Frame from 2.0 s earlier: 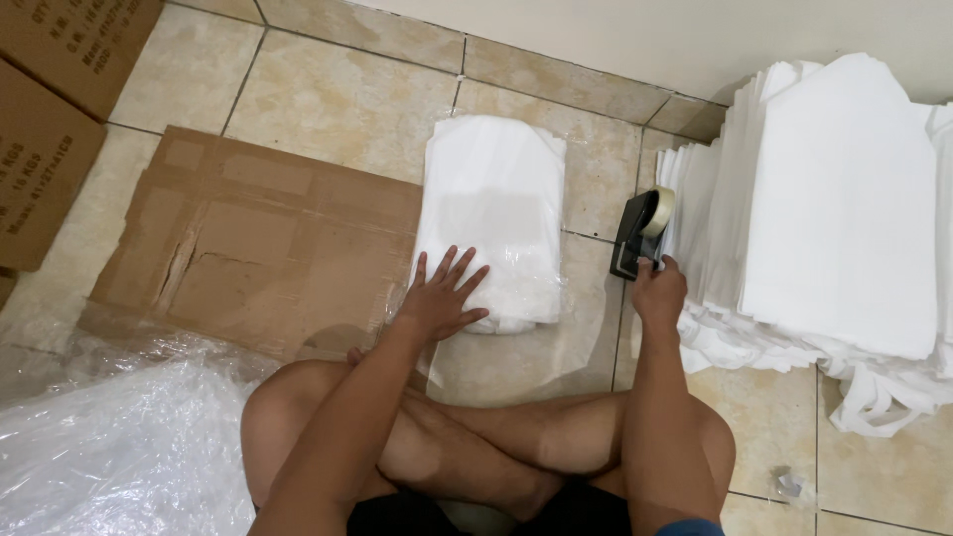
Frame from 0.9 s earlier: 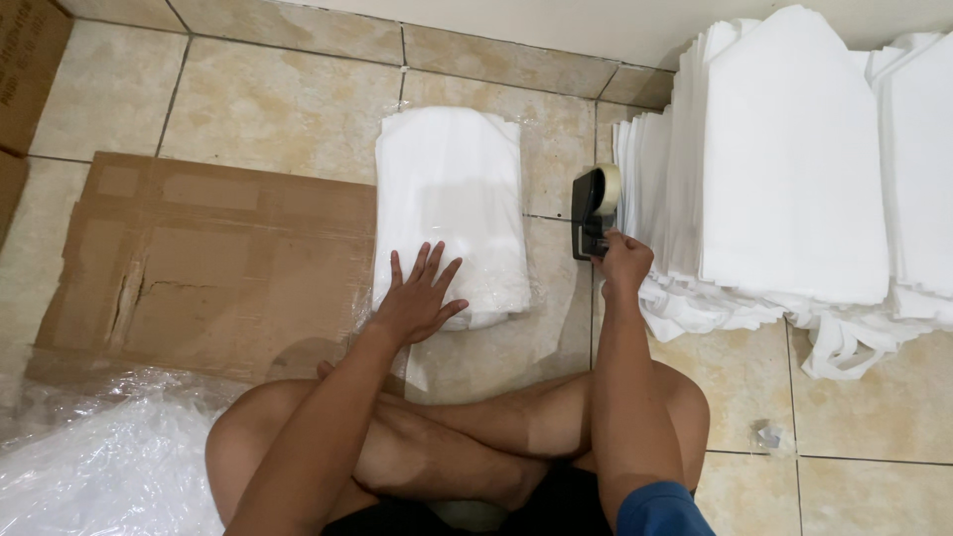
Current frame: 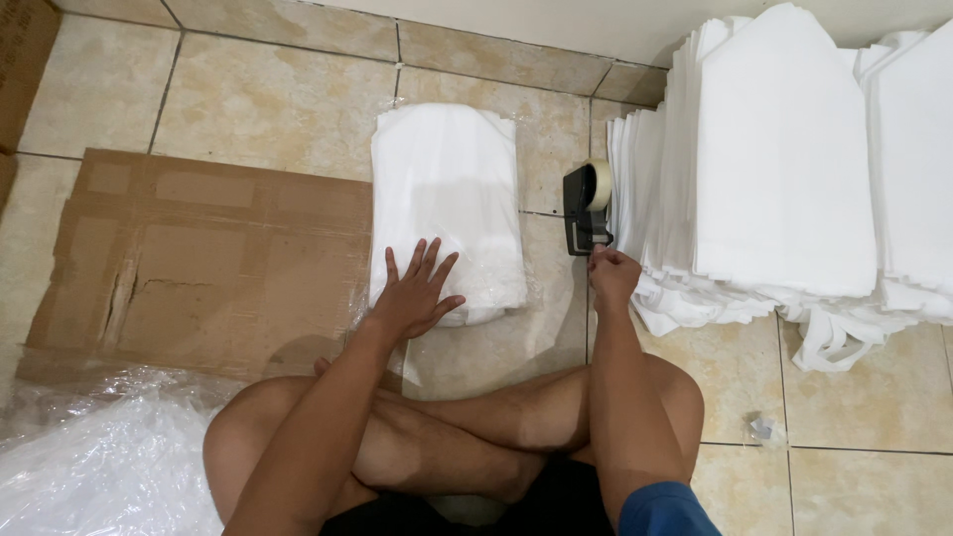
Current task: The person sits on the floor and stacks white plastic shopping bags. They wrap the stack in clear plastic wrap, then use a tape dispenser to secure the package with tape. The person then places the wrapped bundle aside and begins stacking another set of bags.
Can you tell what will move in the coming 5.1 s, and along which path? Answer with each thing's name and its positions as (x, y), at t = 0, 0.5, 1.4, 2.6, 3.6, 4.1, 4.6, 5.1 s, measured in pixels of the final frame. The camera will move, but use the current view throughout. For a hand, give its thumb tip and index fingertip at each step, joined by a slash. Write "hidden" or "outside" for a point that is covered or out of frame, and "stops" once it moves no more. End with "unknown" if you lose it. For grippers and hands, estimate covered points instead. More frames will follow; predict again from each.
plastic-wrapped bundle of white bags: (447, 211) (447, 211) (447, 211) (443, 209) (443, 214) (445, 214) (454, 240) (492, 188)
strip of clear tape: (599, 249) (583, 256) (444, 281) (444, 272) hidden hidden hidden hidden
left hand: (468, 292)/(457, 256) (445, 277)/(441, 258) (441, 283)/(442, 286) (429, 278)/(432, 275) (465, 304)/(466, 276) (411, 245)/(395, 223) (368, 259)/(367, 241) (358, 181)/(338, 180)
right hand: (599, 249)/(592, 254) (574, 254)/(586, 248) (441, 286)/(444, 277) (452, 273)/(453, 270) (485, 274)/(532, 234) (484, 261)/(526, 237) (549, 266)/(542, 232) (628, 158)/(617, 197)

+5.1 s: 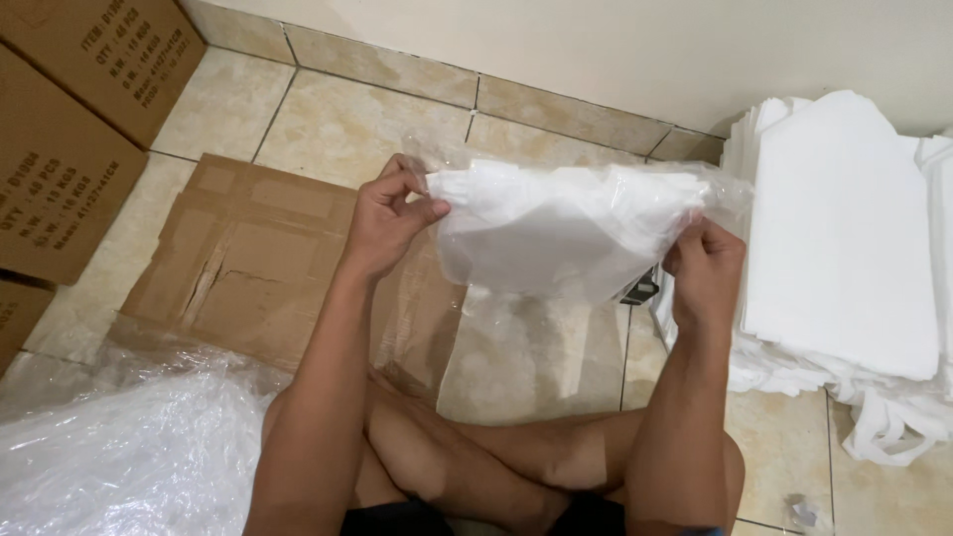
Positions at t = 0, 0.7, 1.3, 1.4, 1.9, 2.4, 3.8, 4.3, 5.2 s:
plastic-wrapped bundle of white bags: (558, 226) (507, 296) (503, 299) (503, 294) (506, 297) (506, 297) (400, 227) (251, 178) (228, 160)
left hand: (447, 205)/(429, 202) (463, 221)/(430, 200) (504, 237)/(512, 214) (512, 238)/(511, 213) (521, 258)/(520, 221) (520, 258)/(522, 220) (384, 256)/(363, 229) (227, 218)/(215, 190) (445, 238)/(439, 215)
right hand: (689, 214)/(675, 247) (573, 227)/(588, 222) (491, 270)/(505, 236) (475, 324)/(487, 279) (472, 350)/(484, 298) (471, 346)/(485, 297) (417, 241)/(457, 217) (280, 197)/(320, 161) (439, 260)/(445, 212)

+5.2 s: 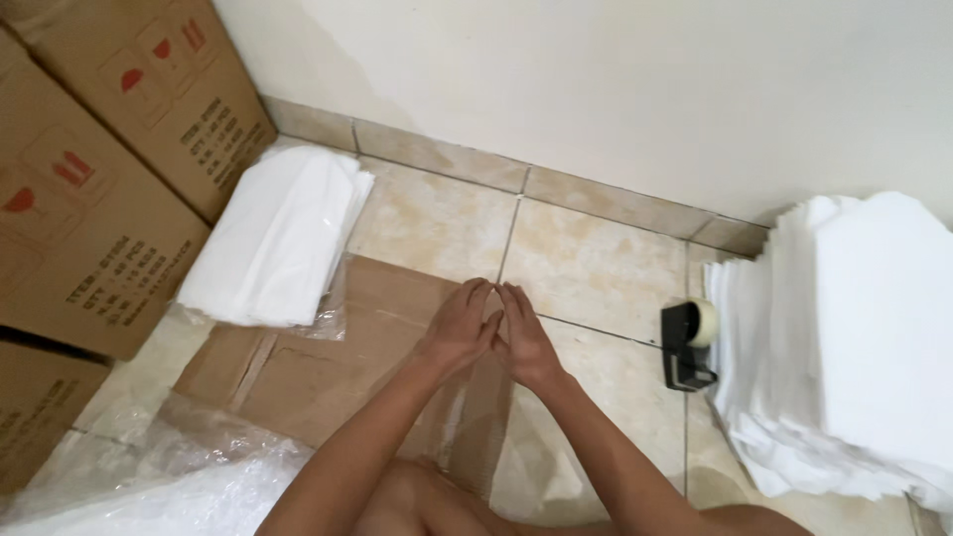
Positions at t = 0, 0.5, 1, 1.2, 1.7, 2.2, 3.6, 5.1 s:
white tote bag: (890, 325) (890, 325) (890, 325) (951, 309) outside outside (665, 381) (561, 359)
left hand: (498, 313)/(490, 288) (821, 403)/(821, 379) (853, 406)/(849, 352) (863, 401)/(850, 344) (909, 406)/(862, 346) outside/(884, 321) (612, 350)/(617, 367) (519, 372)/(504, 348)
right hand: (493, 337)/(497, 287) (803, 411)/(810, 392) (866, 409)/(856, 391) (941, 408)/(914, 391) outside outside (913, 298)/(887, 264) (616, 417)/(627, 379)

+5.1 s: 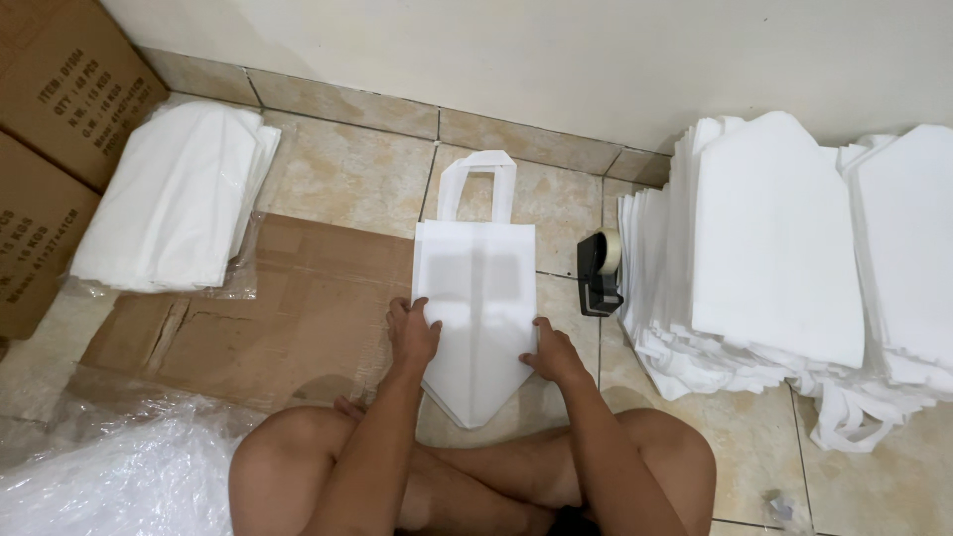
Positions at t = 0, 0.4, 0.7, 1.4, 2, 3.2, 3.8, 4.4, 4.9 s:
white tote bag: (776, 241) (776, 241) (776, 241) (776, 241) (782, 227) (683, 336) (498, 336) (480, 316) (482, 310)
left hand: (436, 324)/(422, 303) (441, 313)/(431, 297) (513, 312)/(513, 304) (712, 332)/(726, 305) (740, 311)/(722, 265) (627, 308)/(614, 295) (439, 288)/(441, 296) (415, 313)/(405, 298) (425, 305)/(413, 289)
right hand: (526, 359)/(537, 325) (538, 349)/(544, 325) (590, 332)/(593, 315) (711, 334)/(727, 300) (759, 327)/(759, 307) (847, 352)/(817, 335) (648, 263)/(642, 228) (484, 147)/(484, 143) (480, 161)/(477, 143)

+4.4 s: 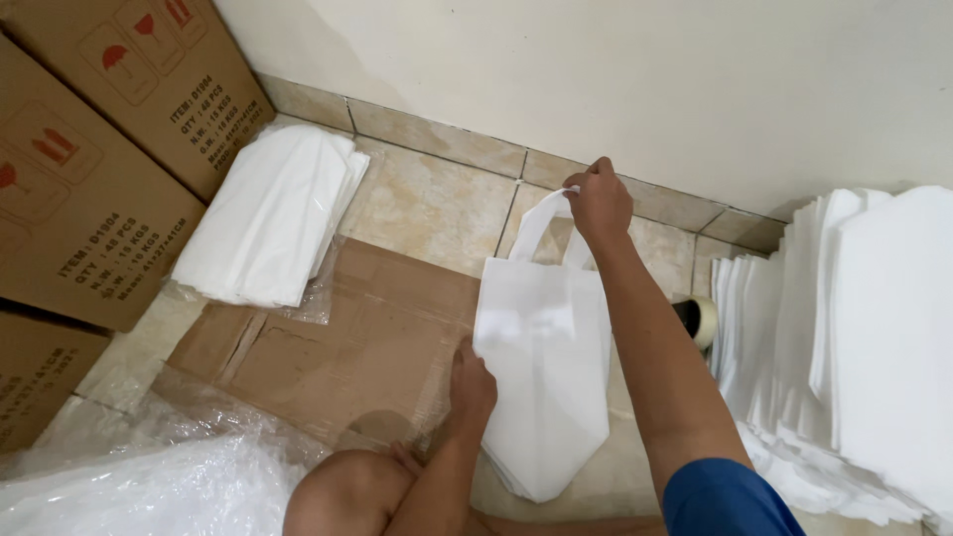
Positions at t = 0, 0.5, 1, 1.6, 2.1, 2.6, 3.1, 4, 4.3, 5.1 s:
white tote bag: (901, 342) (901, 342) (901, 342) (901, 342) (901, 342) (901, 342) (901, 342) (901, 342) (901, 342) (940, 333)
left hand: (475, 358)/(467, 340) (486, 350)/(475, 331) (492, 357)/(475, 336) (488, 361)/(479, 341) (488, 360)/(480, 342) (496, 355)/(489, 336) (499, 356)/(491, 334) (558, 352)/(553, 329) (670, 400)/(671, 381) (870, 445)/(874, 393)
right hand: (570, 194)/(570, 190) (561, 205)/(560, 187) (590, 365)/(619, 352) (588, 383)/(615, 362) (588, 386)/(616, 363) (596, 385)/(622, 363) (596, 382)/(623, 357) (615, 379)/(631, 354) (754, 427)/(758, 403) (906, 450)/(898, 433)

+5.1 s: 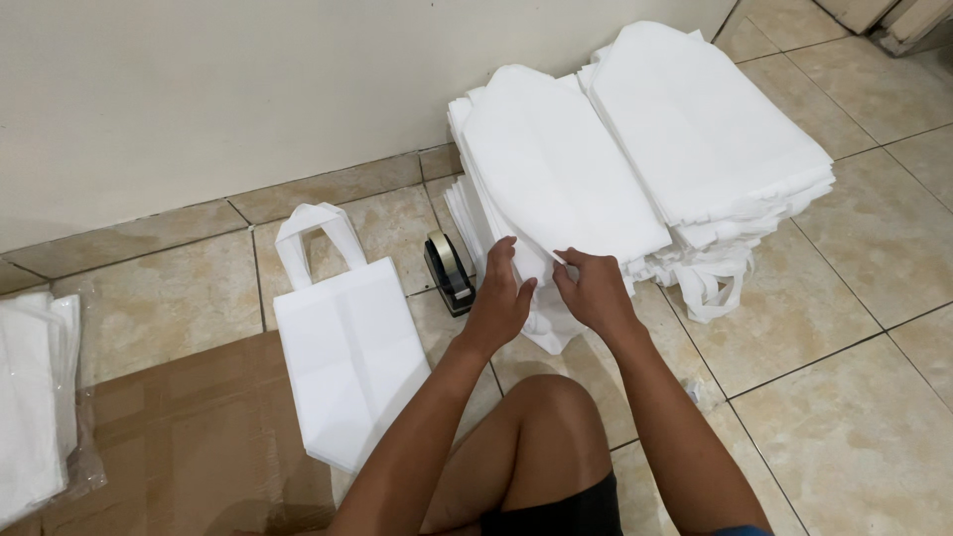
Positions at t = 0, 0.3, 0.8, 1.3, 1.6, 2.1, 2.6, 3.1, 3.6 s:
white tote bag: (560, 168) (562, 166) (553, 174) (557, 169) (554, 168) (613, 238) (423, 332) (333, 422) (352, 381)
left hand: (530, 277)/(516, 241) (541, 285)/(538, 255) (544, 292)/(542, 262) (547, 285)/(575, 251) (539, 293)/(572, 259) (524, 310)/(531, 301) (400, 354)/(357, 334) (283, 392)/(283, 385) (273, 372)/(285, 375)
right hand: (557, 264)/(558, 255) (564, 255)/(565, 260) (626, 233)/(615, 234) (568, 279)/(598, 225) (621, 245)/(611, 218) (759, 228)/(733, 179) (528, 338)/(482, 329) (449, 354)/(429, 310) (329, 245)/(317, 218)

